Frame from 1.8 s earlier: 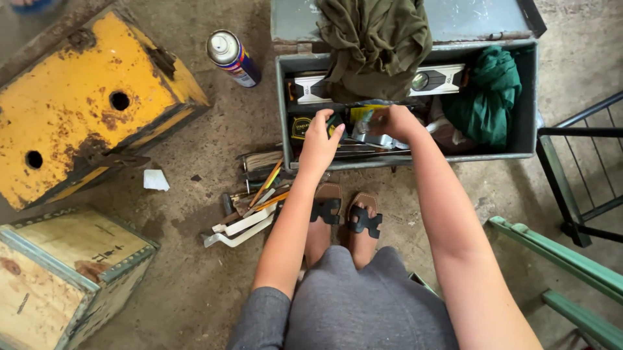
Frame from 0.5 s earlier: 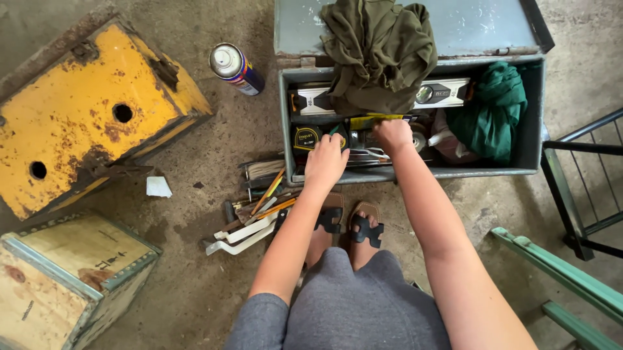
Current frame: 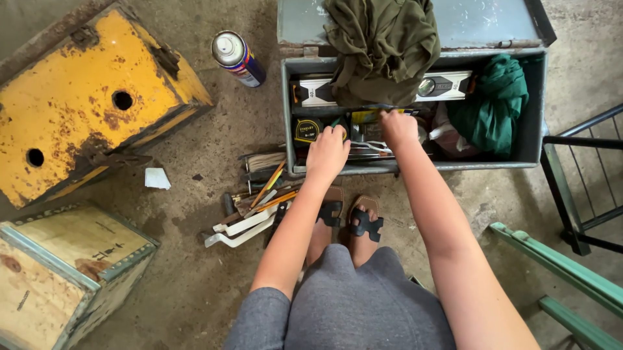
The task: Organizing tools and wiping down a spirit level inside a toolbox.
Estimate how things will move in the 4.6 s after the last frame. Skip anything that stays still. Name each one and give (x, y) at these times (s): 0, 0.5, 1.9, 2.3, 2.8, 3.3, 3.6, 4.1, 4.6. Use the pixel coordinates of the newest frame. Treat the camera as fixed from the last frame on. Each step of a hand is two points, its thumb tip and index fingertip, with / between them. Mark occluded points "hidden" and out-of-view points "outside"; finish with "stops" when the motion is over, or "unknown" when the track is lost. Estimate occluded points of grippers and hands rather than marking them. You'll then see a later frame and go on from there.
plumb bob with string reel: (265, 164) (265, 164) (272, 160) (276, 159) (240, 141) (201, 117) (189, 105) (103, 87) (80, 87)
left hand: (348, 142)/(341, 134) (347, 141)/(340, 135) (274, 169)/(251, 150) (265, 172)/(263, 147) (252, 160)/(226, 147) (223, 138)/(196, 123) (213, 140)/(186, 110) (100, 138)/(123, 89) (81, 124)/(127, 87)
right hand: (388, 126)/(386, 119) (370, 148)/(377, 148) (284, 153)/(285, 139) (285, 153)/(287, 139) (285, 149)/(288, 138) (284, 146)/(289, 134) (283, 164)/(259, 132) (211, 161)/(196, 131) (238, 86)/(228, 92)

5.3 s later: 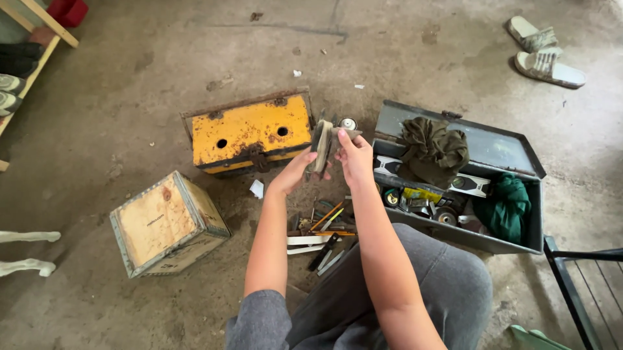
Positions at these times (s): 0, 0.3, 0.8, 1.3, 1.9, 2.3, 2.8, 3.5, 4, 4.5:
plumb bob with string reel: (323, 147) (317, 142) (319, 145) (323, 151) (323, 162) (325, 168) (329, 157) (330, 150) (336, 152) (329, 142)
left hand: (316, 152)/(327, 150) (308, 153)/(319, 141) (317, 138)/(316, 132) (332, 150)/(322, 129) (335, 162)/(326, 141) (325, 146)/(326, 145) (317, 135)/(324, 129) (317, 128)/(331, 118) (331, 133)/(333, 117) (322, 125)/(325, 119)
right hand: (342, 132)/(341, 135) (351, 126)/(346, 144) (346, 128)/(343, 143) (351, 131)/(347, 148) (345, 132)/(346, 147) (345, 131)/(344, 139) (338, 136)/(342, 127) (362, 135)/(352, 138) (363, 132)/(350, 128) (352, 135)/(335, 139)

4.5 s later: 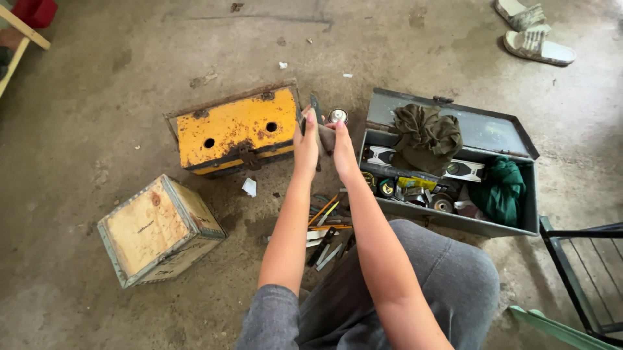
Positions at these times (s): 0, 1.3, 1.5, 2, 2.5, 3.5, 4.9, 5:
olive green cloth: (426, 138) (426, 138) (426, 138) (427, 121) (426, 126) (351, 138) (402, 119) (427, 114)
plumb bob with string reel: (318, 131) (322, 151) (321, 152) (340, 161) (330, 167) (316, 144) (327, 167) (325, 174)
left hand: (310, 114)/(313, 107) (306, 125)/(315, 126) (301, 132)/(317, 133) (325, 145)/(340, 148) (312, 153)/(325, 153) (319, 122)/(322, 113) (320, 147)/(333, 137) (321, 152)/(332, 145)
right hand: (342, 123)/(325, 128) (321, 120)/(321, 115) (338, 109)/(340, 107) (451, 128)/(452, 148) (427, 134)/(442, 141) (364, 124)/(369, 109) (405, 121)/(418, 100) (434, 114)/(459, 96)

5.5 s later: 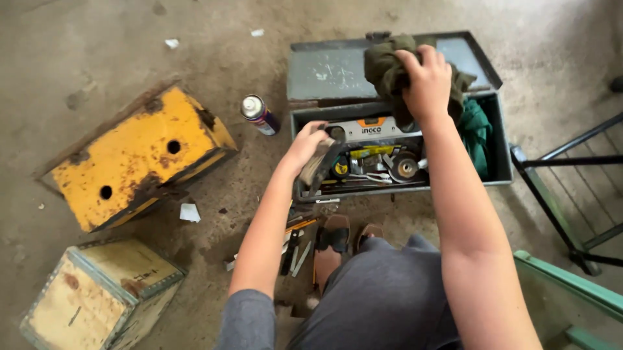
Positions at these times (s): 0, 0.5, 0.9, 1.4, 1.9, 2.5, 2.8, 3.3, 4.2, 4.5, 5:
olive green cloth: (404, 76) (403, 103) (405, 103) (406, 103) (409, 103) (409, 104) (415, 103) (340, 112) (302, 142) stops
plumb bob with string reel: (321, 158) (335, 168) (366, 181) (374, 193) (376, 198) (372, 194) (374, 189) hidden hidden hidden hidden
orange pencil: (272, 192) (272, 192) (272, 192) (272, 192) (272, 192) (272, 192) (272, 192) (272, 192) (279, 211) (245, 207) (264, 212)
left hand: (324, 134)/(328, 124) (350, 166)/(346, 151) (372, 185)/(371, 177) (382, 187)/(383, 181) (383, 199)/(385, 194) (368, 191)/(374, 180) (331, 147)/(337, 136) (262, 184)/(264, 174) (286, 223)/(283, 219) (260, 220)/(255, 217) (279, 222)/(273, 222)
right hand: (410, 81)/(400, 52) (402, 113)/(390, 86) (397, 108)/(397, 84) (398, 106)/(397, 81) (398, 107)/(397, 82) (402, 103)/(397, 80) (400, 94)/(397, 85) (320, 119)/(314, 112) (292, 161)/(282, 150) stops

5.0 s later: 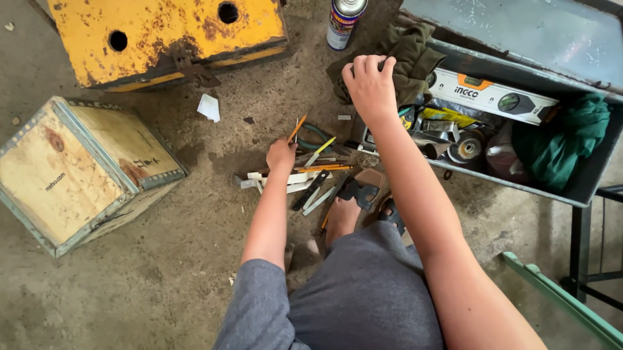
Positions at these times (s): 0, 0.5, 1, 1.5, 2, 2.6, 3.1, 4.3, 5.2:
olive green cloth: (392, 62) (394, 61) (397, 60) (397, 60) (399, 61) (399, 61) (399, 59) (314, 52) (344, 58)
orange pencil: (296, 129) (286, 106) (317, 124) (323, 126) (343, 139) (344, 155) (335, 159) (277, 50) (321, 31)
pair of orange pencils: (326, 168) (326, 168) (326, 168) (326, 168) (326, 168) (342, 166) (340, 164) (280, 62) (331, 61)
left hand: (296, 145)/(289, 143) (288, 119)/(285, 120) (319, 136)/(310, 139) (319, 139)/(314, 135) (339, 160)/(325, 156) (322, 162)/(324, 160) (318, 163)/(320, 160) (283, 46)/(287, 41) (321, 57)/(322, 55)
right hand: (359, 79)/(357, 61) (362, 79)/(359, 61) (361, 79)/(359, 59) (360, 79)/(358, 59) (362, 79)/(360, 58) (363, 79)/(362, 61) (364, 78)/(362, 59) (332, 66)/(351, 10) (356, 20)/outside

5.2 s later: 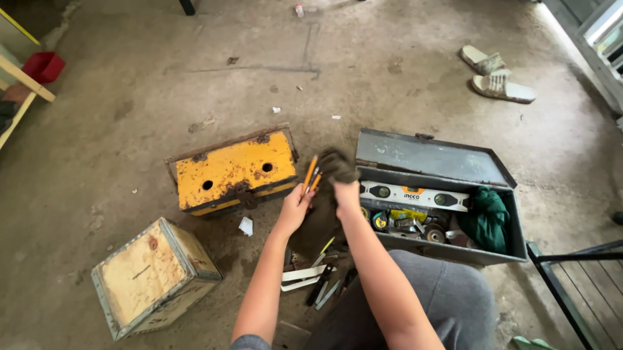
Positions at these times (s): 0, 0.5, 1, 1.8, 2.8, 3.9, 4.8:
olive green cloth: (326, 194) (327, 179) (354, 173) (349, 175) (342, 179) (346, 170) (345, 171)
orange pencil: (310, 174) (309, 159) (307, 155) (306, 160) (309, 155) (314, 173) (325, 165)
pair of orange pencils: (314, 183) (308, 170) (320, 162) (326, 178) (327, 162) (325, 181) (332, 172)
left hand: (312, 192)/(313, 192) (309, 174)/(308, 170) (310, 170)/(311, 176) (306, 172)/(311, 184) (320, 172)/(319, 171) (323, 188)/(323, 189) (336, 180)/(330, 174)
right hand: (329, 176)/(335, 165) (319, 180)/(322, 167) (357, 159)/(362, 156) (355, 158)/(359, 150) (336, 168)/(340, 155) (338, 165)/(346, 151) (338, 164)/(345, 150)

